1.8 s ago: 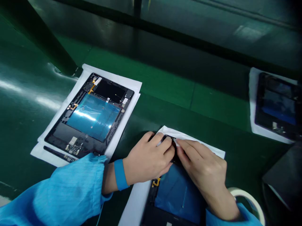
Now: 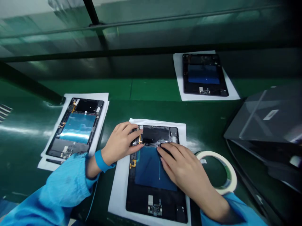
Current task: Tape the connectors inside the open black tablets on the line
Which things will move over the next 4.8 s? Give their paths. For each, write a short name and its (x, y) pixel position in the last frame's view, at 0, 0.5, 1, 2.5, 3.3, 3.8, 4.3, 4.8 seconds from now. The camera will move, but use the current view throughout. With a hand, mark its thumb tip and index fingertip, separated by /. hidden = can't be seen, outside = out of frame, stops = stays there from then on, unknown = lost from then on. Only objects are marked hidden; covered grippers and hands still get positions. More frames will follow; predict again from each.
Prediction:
open black tablet on white sheet: (156, 171) (159, 176) (69, 140) (67, 134) stops
open black tablet on white sheet: (204, 75) (204, 75) (204, 75) (138, 178) (139, 168) (142, 175) stops
small strip of white tape: hidden hidden hidden outside outside outside outside (129, 135)
left hand: (142, 144)/(144, 132) (141, 203)/(143, 183) (36, 137)/(50, 126) (126, 222)/(127, 206) outside/(148, 212) unknown
right hand: (165, 157)/(159, 149) (175, 159)/(170, 148) (165, 165)/(163, 151) unknown

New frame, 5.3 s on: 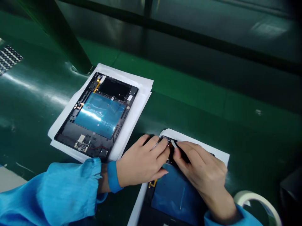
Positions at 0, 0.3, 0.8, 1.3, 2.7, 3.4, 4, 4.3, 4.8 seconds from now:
left hand: (167, 171)/(169, 147) (167, 171)/(169, 147) (167, 171)/(168, 148) (164, 165)/(169, 146) (168, 166)/(171, 148) (205, 197)/(209, 176) (203, 191)/(206, 167) stops
right hand: (178, 148)/(179, 145) (178, 147)/(178, 144) (174, 147)/(175, 144) (173, 155)/(168, 145) (216, 185)/(211, 174) (213, 183)/(210, 168) (212, 183)/(210, 166) (212, 183)/(210, 167) (212, 184)/(210, 168)

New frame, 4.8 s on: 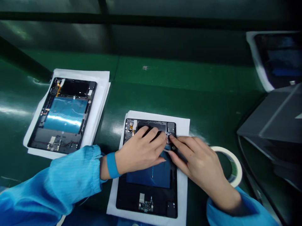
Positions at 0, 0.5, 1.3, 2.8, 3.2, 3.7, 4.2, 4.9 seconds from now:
small strip of white tape: (167, 151) (171, 146) (170, 135) (172, 132) stops
left hand: (164, 159)/(166, 139) (164, 159)/(165, 139) (164, 159)/(165, 140) (165, 158)/(166, 138) (165, 158)/(167, 139) (165, 156)/(167, 137) (165, 150)/(168, 135) (165, 150)/(165, 135)
right hand: (171, 151)/(170, 139) (177, 147)/(175, 139) (176, 140)/(175, 134) (174, 150)/(170, 139) (174, 150)/(170, 139) (175, 151)/(171, 138) (174, 149)/(170, 135) (170, 145)/(166, 135)

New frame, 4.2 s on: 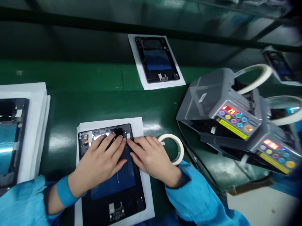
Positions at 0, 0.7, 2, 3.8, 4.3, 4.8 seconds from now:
open black tablet on white sheet: (157, 60) (157, 60) (157, 60) (95, 71) (97, 72) (114, 184)
small strip of white tape: (213, 130) (213, 130) (214, 133) (125, 193) (131, 190) (137, 187)
left hand: (125, 158)/(126, 143) (123, 159)/(123, 143) (121, 158)/(123, 142) (102, 120)/(99, 113) (110, 101)/(107, 94) outside
right hand: (133, 154)/(128, 141) (129, 151)/(124, 143) (210, 141)/(218, 132) (133, 188)/(128, 183) unknown

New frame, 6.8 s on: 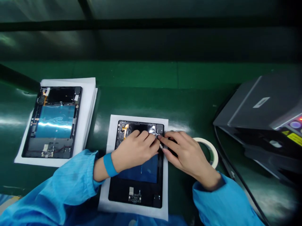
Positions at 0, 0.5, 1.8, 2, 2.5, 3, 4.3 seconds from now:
small strip of white tape: (161, 148) (159, 150) (157, 148) (160, 138) (158, 135) (157, 136) (158, 138)
left hand: (157, 150)/(154, 141) (153, 151)/(154, 139) (152, 152)/(154, 138) (152, 152)/(154, 138) (153, 151)/(154, 138) (153, 151)/(154, 139) (135, 151)/(138, 139)
right hand: (164, 147)/(159, 137) (163, 149)/(159, 139) (163, 148)/(161, 138) (165, 139)/(164, 132) (163, 138)/(162, 133) (161, 138)/(160, 135) (254, 185)/(262, 182)

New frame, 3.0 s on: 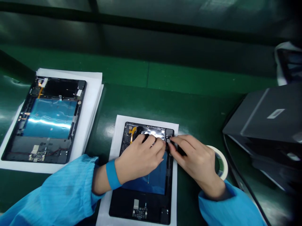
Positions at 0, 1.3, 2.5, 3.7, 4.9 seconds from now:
open black tablet on white sheet: (143, 172) (143, 172) (143, 172) (143, 177) (37, 130)
open black tablet on white sheet: (290, 65) (290, 65) (290, 65) (290, 65) (234, 68)
small strip of white tape: hidden outside (142, 129) (38, 90) (38, 90)
left hand: (162, 157)/(163, 144) (144, 157)/(148, 143) (129, 151)/(131, 134) (114, 159)/(115, 161) (131, 178)/(130, 172)
right hand: (171, 144)/(171, 140) (273, 200)/(285, 197) (136, 131)/(136, 128) (155, 173)/(151, 159) (213, 84)/(218, 82)

